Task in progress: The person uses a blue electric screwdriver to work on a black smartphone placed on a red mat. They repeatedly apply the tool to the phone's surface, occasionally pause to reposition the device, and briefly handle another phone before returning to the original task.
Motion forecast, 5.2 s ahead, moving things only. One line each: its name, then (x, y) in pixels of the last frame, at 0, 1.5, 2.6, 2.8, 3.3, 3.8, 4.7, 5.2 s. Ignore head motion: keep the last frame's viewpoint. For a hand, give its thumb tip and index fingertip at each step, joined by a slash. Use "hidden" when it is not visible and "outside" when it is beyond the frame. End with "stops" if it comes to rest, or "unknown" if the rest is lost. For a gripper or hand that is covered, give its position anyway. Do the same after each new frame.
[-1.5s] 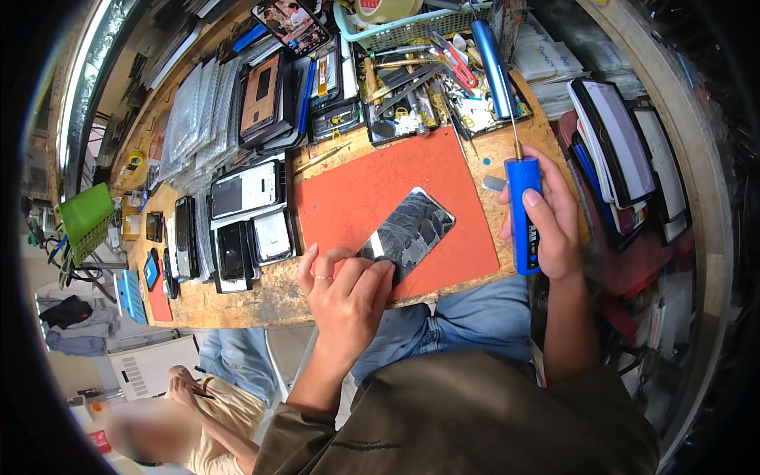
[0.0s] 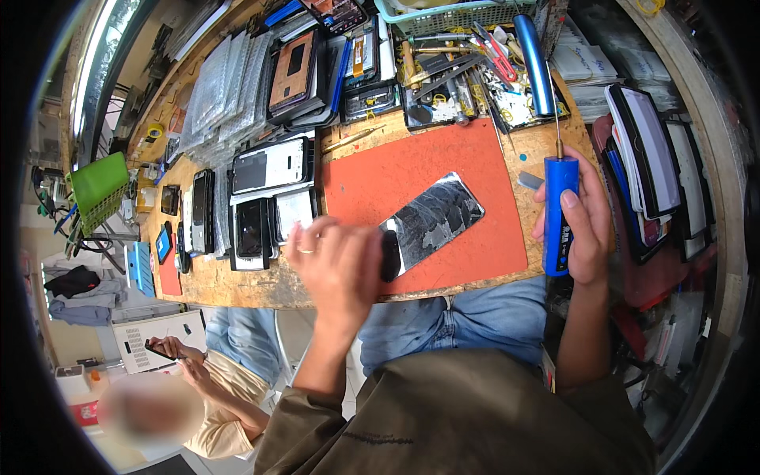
blue electric screwdriver: (560, 214) (573, 203) (578, 201) (578, 202) (586, 198) (579, 203) (565, 210) (560, 209)
left hand: (371, 238)/(370, 233) (406, 323)/(411, 316) (406, 289)/(388, 301) (457, 329)/(441, 327) (424, 261)/(433, 246) (432, 259)/(437, 248) (79, 299)/(92, 325) (129, 300)/(145, 318)
right hand: (568, 189)/(559, 149) (579, 172)/(577, 140) (581, 175)/(579, 135) (583, 183)/(587, 146) (595, 171)/(592, 135) (587, 175)/(586, 140) (571, 187)/(576, 146) (564, 188)/(568, 147)

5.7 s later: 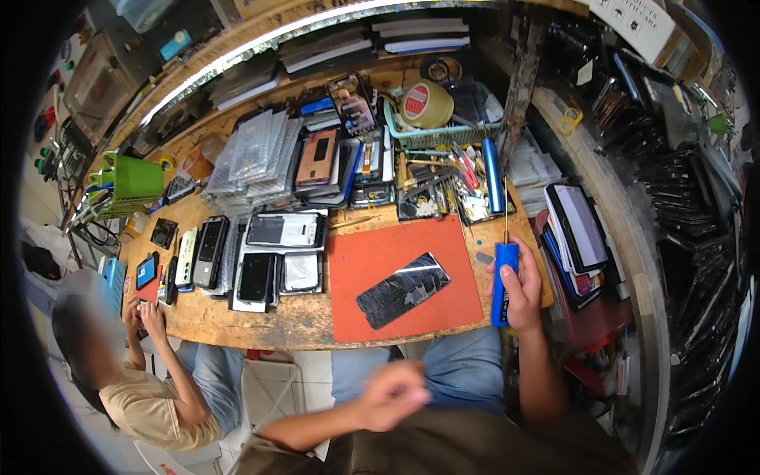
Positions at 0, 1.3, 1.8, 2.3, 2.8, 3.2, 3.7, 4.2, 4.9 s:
black smartphone screen: (403, 290) (403, 290) (403, 290) (403, 290) (403, 290) (403, 290) (403, 290) (403, 291) (383, 286)
left hand: (428, 396)/(410, 399) (348, 107)/(338, 82) (326, 91)/(335, 71) (333, 98)/(339, 72) (333, 107)/(332, 73) (201, 127)/(173, 67) (383, 282)/(368, 272) (406, 331)/(386, 281) (388, 315)/(364, 259)
right hand: (504, 267)/(508, 238) (493, 274)/(497, 242) (491, 279)/(495, 245) (499, 277)/(502, 244) (499, 279)/(502, 244) (500, 278)/(503, 245) (501, 274)/(503, 242) (507, 271)/(509, 240) (513, 258)/(515, 230)

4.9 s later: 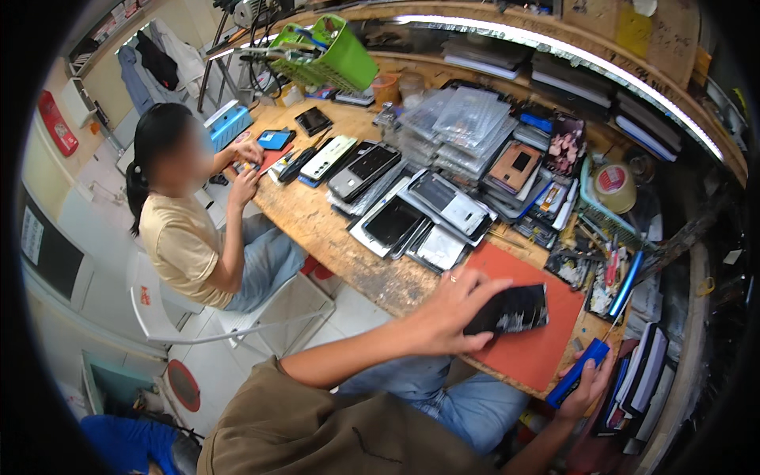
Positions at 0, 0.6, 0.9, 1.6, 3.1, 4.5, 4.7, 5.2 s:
blue electric screwdriver: (578, 372) (577, 376) (577, 376) (465, 428) (571, 389) (571, 373) stops
black smartphone screen: (505, 311) (495, 327) (495, 324) (500, 326) (501, 327) (491, 327) stops
left hand: (484, 336)/(509, 280) (460, 346)/(493, 297) (455, 334)/(473, 296) (487, 339)/(494, 309) (483, 334)/(495, 315) (266, 333)/(294, 351) (269, 378)/(313, 413) (259, 385)/(315, 418)
right hand: (593, 360)/(607, 339) (590, 365)/(604, 344) (592, 364)/(603, 342) (473, 415)/(465, 394) (596, 378)/(595, 351) (595, 357)/(599, 340) stops

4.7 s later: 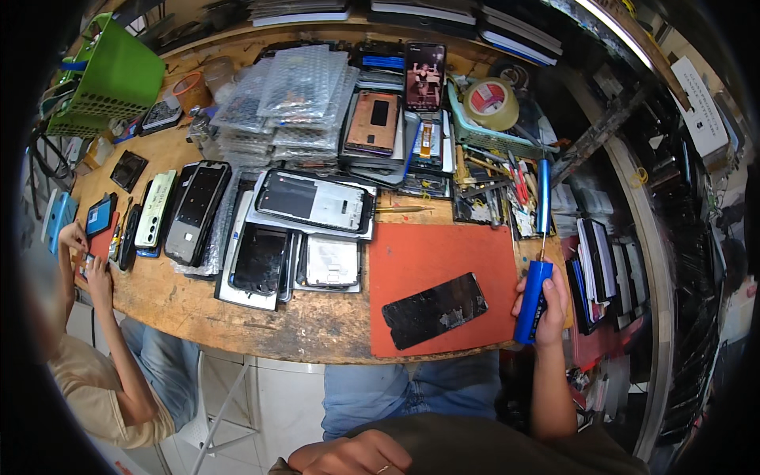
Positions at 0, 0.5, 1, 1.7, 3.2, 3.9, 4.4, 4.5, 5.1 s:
blue electric screwdriver: (533, 302) (534, 301) (525, 300) (464, 412) (472, 404) stops
left hand: outside outside (459, 422)/(458, 418) (416, 325)/(425, 309) (424, 310)/(426, 306) (422, 311)/(426, 306) (430, 309)/(427, 307) stops
right hand: (548, 278)/(539, 257) (549, 279)/(540, 257) (542, 279)/(534, 257) (463, 394)/(434, 378) (474, 385)/(447, 370) stops

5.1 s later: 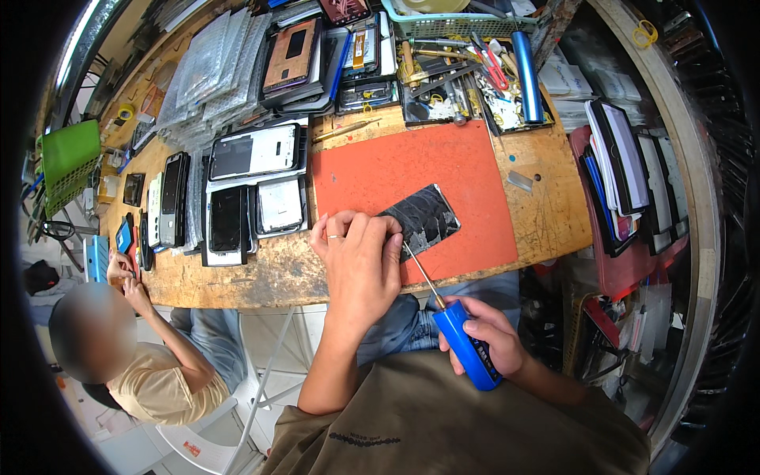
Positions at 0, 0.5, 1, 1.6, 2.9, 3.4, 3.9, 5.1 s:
blue electric screwdriver: (467, 344) (462, 345) (462, 346) (458, 349) hidden (458, 356) stops
left hand: (397, 238)/(394, 232) (396, 238)/(393, 232) (396, 234)/(393, 231) (398, 236)/(393, 230) (390, 244)/(393, 226) (403, 240)/(396, 224) (406, 242)/(397, 224) (413, 242)/(398, 228)

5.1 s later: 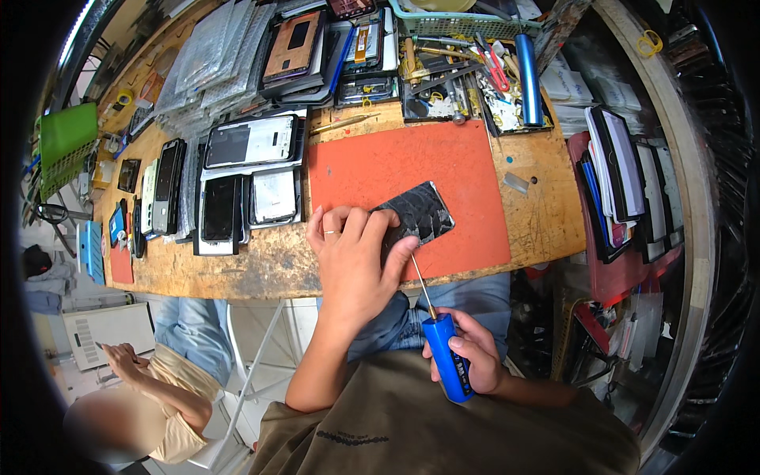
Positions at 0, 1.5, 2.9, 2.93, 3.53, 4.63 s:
blue electric screwdriver: (448, 357) (428, 349) (437, 362) (437, 362) (414, 372) (496, 299)
black smartphone screen: (403, 221) (392, 228) stops
left hand: (406, 239)/(392, 224) (354, 271)/(350, 269) (358, 290)/(355, 283) (358, 291)/(354, 283) (321, 290)/(334, 300) (398, 309)/(397, 307)
right hand: (450, 340)/(431, 313) (423, 329)/(401, 308) (433, 343)/(411, 319) (434, 342)/(413, 317) (410, 372)/(385, 334) (508, 271)/(489, 226)

